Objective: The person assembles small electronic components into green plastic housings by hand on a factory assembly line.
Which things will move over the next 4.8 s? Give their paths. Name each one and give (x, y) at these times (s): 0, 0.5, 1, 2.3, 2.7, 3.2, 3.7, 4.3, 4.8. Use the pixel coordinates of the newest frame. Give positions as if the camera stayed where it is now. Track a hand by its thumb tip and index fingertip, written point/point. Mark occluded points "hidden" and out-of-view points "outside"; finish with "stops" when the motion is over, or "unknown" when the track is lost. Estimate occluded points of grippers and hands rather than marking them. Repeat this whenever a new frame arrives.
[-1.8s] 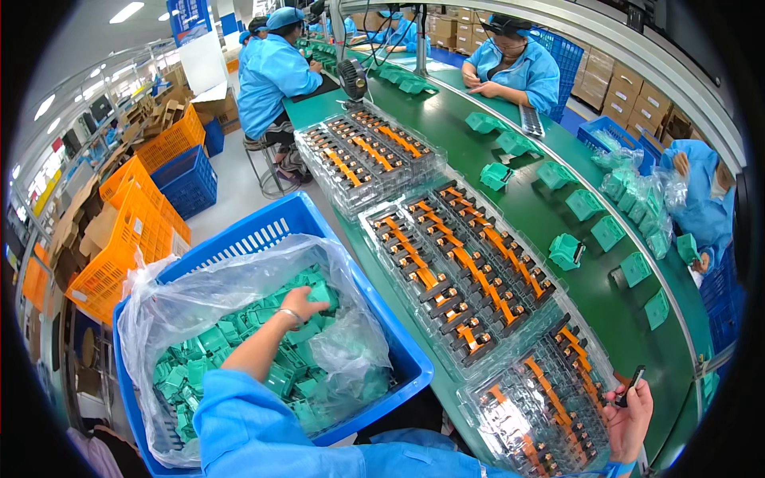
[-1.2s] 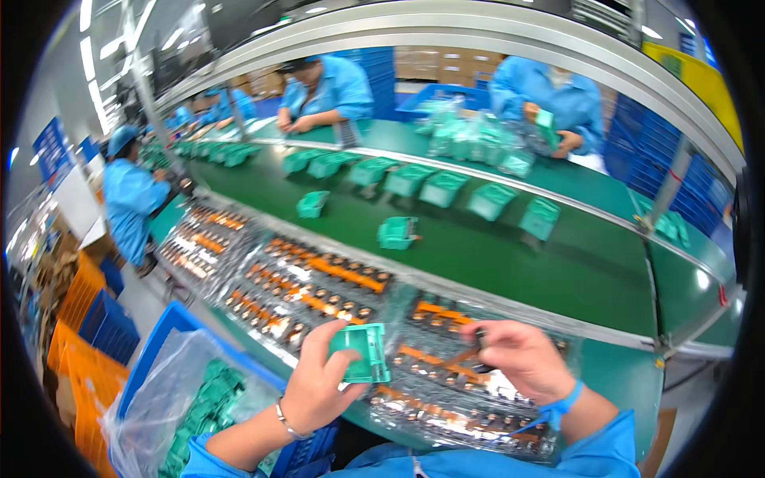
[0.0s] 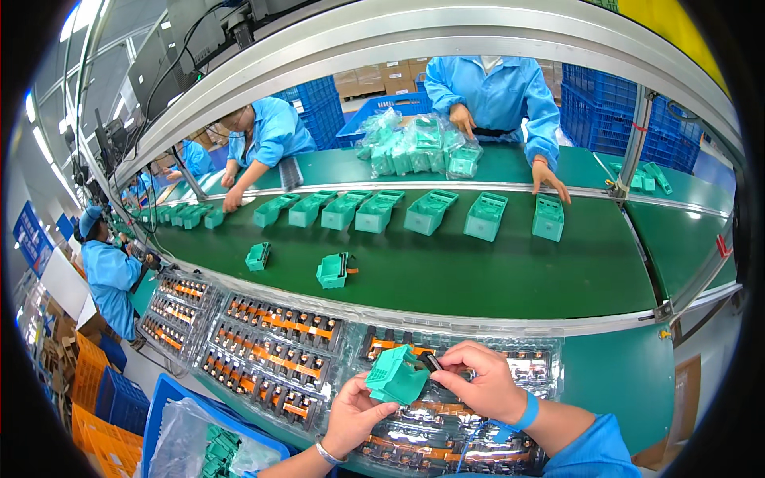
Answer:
green plastic housing: (396, 375) (404, 382) (406, 385) (401, 402) (400, 393) (367, 268) (330, 267) stops
black component with orange ribbon cable: (432, 362) (432, 365) (430, 371) (430, 391) (436, 387) (379, 260) (341, 260) stops
left hand: (393, 405)/(377, 387) (399, 410)/(384, 393) (399, 413)/(385, 394) (402, 416)/(381, 393) (385, 409)/(369, 387) (354, 266)/(352, 270) (314, 258)/(308, 255) (211, 456)/(204, 450) (243, 464)/(229, 453)
right hand: (436, 376)/(441, 364) (437, 379)/(445, 369) (435, 377)/(439, 370) (430, 403)/(433, 400) (432, 396)/(441, 385) (473, 347)/(480, 328) (437, 366)/(434, 358) (410, 382)/(407, 352) (420, 367)/(412, 350)

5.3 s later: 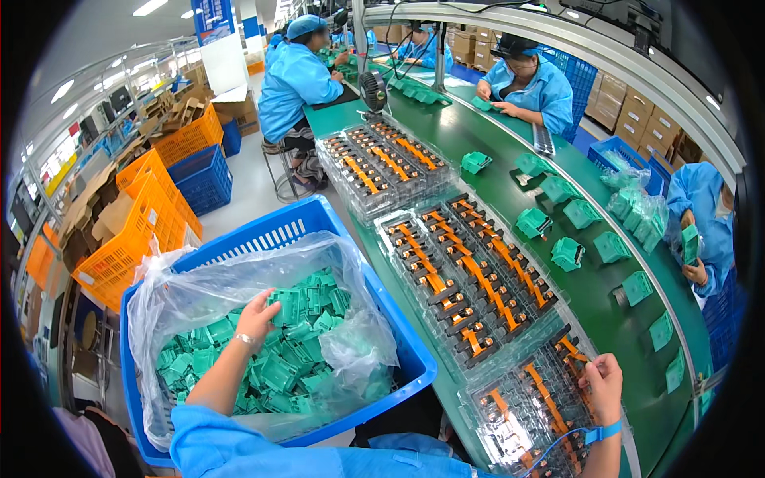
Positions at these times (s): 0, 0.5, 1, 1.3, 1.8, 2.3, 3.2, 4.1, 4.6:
green plastic housing: (285, 306) (511, 353) (579, 402) (568, 390) (570, 375) (573, 385) (629, 341) (602, 307) (602, 307)
black component with orange ribbon cable: (589, 362) (621, 378) (594, 388) (590, 385) (610, 386) (591, 387) (641, 349) (614, 313) (614, 313)
black component with orange ribbon cable: hidden hidden hidden hidden hidden hidden hidden (558, 341) (581, 343)
left hand: (282, 311)/(278, 298) (475, 366)/(496, 342) (545, 392)/(577, 395) (547, 387)/(552, 370) (546, 384)/(544, 367) (547, 395)/(549, 375) (512, 350)/(517, 341) (304, 325)/(304, 319) (289, 354)/(285, 341)
right hand: (587, 367)/(592, 365) (623, 378)/(618, 371) (579, 394)/(574, 389) (576, 393)/(577, 384) (590, 400)/(596, 394) (574, 396)/(577, 392) (636, 348)/(638, 354) (557, 353)/(561, 348) (585, 359)/(588, 352)

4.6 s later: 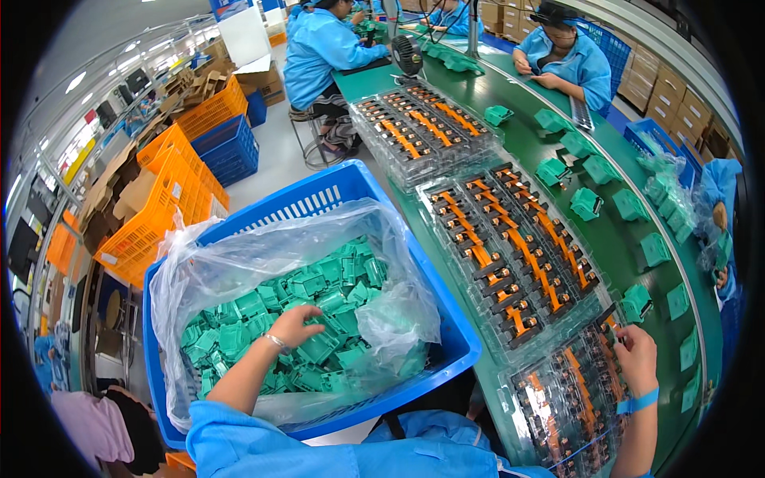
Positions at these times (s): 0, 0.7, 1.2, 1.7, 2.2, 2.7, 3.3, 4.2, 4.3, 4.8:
green plastic housing: (317, 336) (343, 331) (596, 363) (602, 371) (610, 379) (618, 374) (646, 312) (649, 295) stops
black component with orange ribbon cable: (618, 330) (652, 363) (661, 370) (639, 377) (623, 380) (630, 377) (655, 320) (659, 304) stops
left hand: (321, 327)/(317, 314) (340, 314)/(338, 293) (582, 342)/(583, 343) (576, 389)/(584, 347) (584, 392)/(594, 352) (583, 386)/(597, 338) (315, 303)/(310, 287) (348, 316)/(351, 303) (336, 312)/(342, 302) (315, 258)/(313, 236)
right hand: (620, 347)/(624, 340) (652, 361)/(647, 359) (645, 371)/(645, 368) (611, 388)/(616, 382) (600, 386)/(602, 380) (611, 379)/(615, 376) (648, 319)/(649, 326) (597, 325)/(605, 306) (592, 321)/(600, 302) (585, 328)/(591, 319)

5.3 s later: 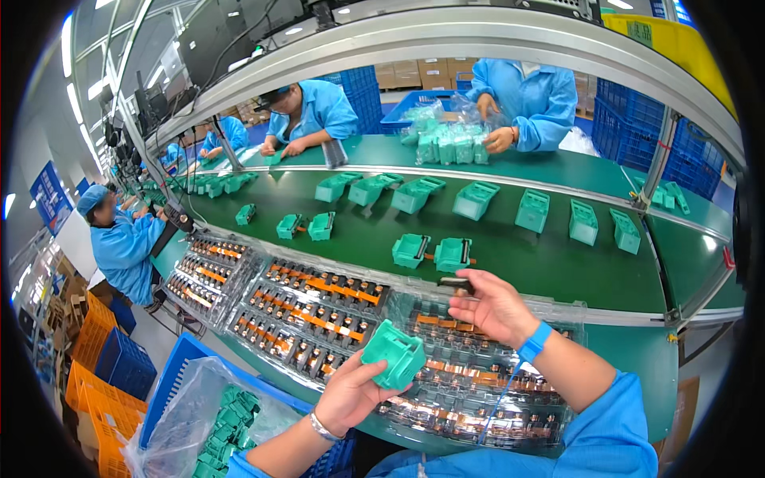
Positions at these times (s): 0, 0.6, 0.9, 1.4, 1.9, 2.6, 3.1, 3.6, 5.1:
green plastic housing: (393, 355) (420, 359) (422, 363) (429, 369) (435, 372) (478, 273) (481, 261) (476, 264) (476, 264)
black component with orange ribbon cable: (455, 283) (468, 335) (458, 343) (452, 353) (455, 361) (500, 265) (497, 258) (488, 266) (488, 266)
clear plastic tray: (478, 374) (478, 374) (478, 374) (478, 374) (478, 374) (478, 374) (478, 374) (483, 362) (659, 427)
left hand: (378, 363)/(387, 348) (425, 377)/(401, 343) (427, 380)/(404, 347) (429, 384)/(410, 350) (433, 391)/(417, 351) (412, 416)/(411, 390) (416, 427)/(428, 405) (406, 410)/(414, 402) (589, 458)/(623, 426)
right hand: (471, 279)/(458, 275) (471, 349)/(472, 335) (463, 360)/(467, 345) (455, 363)/(461, 355) (453, 376)/(462, 366) (501, 279)/(511, 271) (491, 258)/(501, 257) (597, 346)/(614, 322) (638, 455)/(656, 449)

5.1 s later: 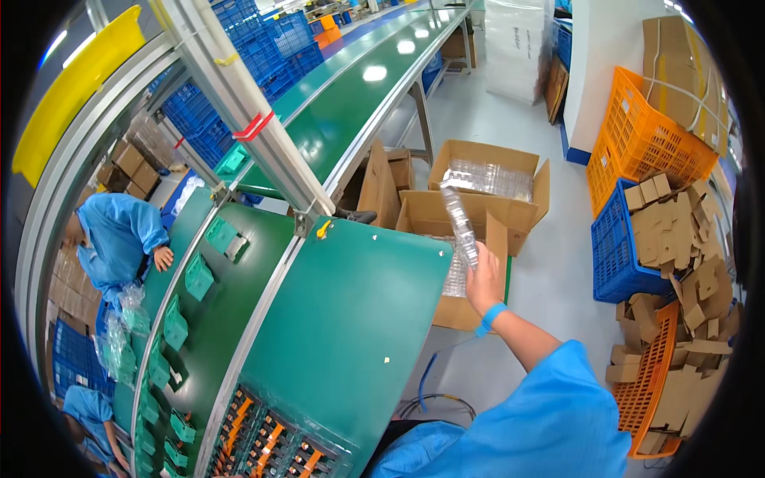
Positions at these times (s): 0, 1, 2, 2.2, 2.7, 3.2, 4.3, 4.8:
clear plastic tray: (460, 227) (450, 234) (444, 245) hidden hidden hidden hidden hidden
left hand: outside (243, 462)/(225, 443) (245, 472)/(239, 461) (233, 477)/(225, 469) unknown
right hand: (476, 270)/(481, 245) (462, 253)/(471, 244) (481, 309)/(480, 304) (488, 296)/(488, 287) (299, 428)/(290, 431) (274, 386)/(265, 399) outside outside

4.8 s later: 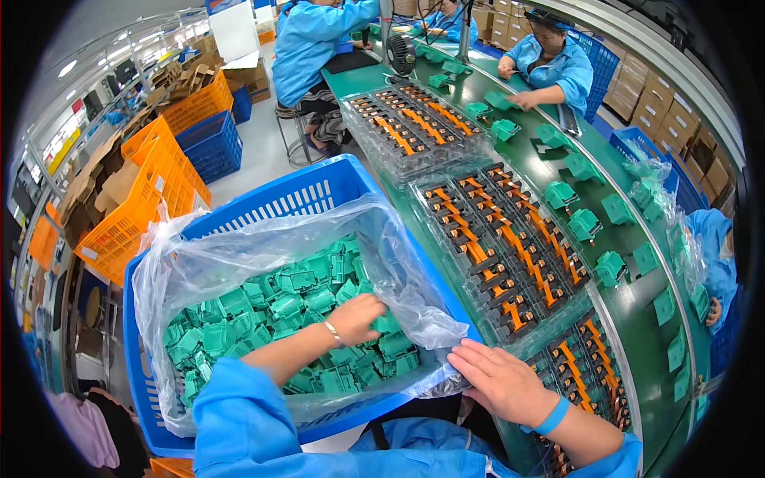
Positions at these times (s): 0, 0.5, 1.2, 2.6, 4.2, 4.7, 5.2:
green plastic housing: (382, 320) (426, 361) (604, 400) (591, 371) (633, 311) (629, 288) (629, 288)
black component with orange ribbon cable: hidden hidden hidden (632, 396) (644, 320) (639, 299) (639, 299)
clear plastic liner bag: (293, 313) (428, 302) stops
left hand: (374, 334)/(383, 313) (403, 383)/(423, 332) (592, 395)/(595, 386) (579, 379)/(579, 363) (425, 262)/(414, 228) (346, 348)/(348, 332) (332, 330)/(345, 320)
right hand: (470, 390)/(456, 358) (481, 417)/(497, 347) (614, 439)/(633, 421) (614, 409)/(625, 393) (636, 319)/(639, 323) (639, 311)/(638, 308) (618, 448)/(620, 440)

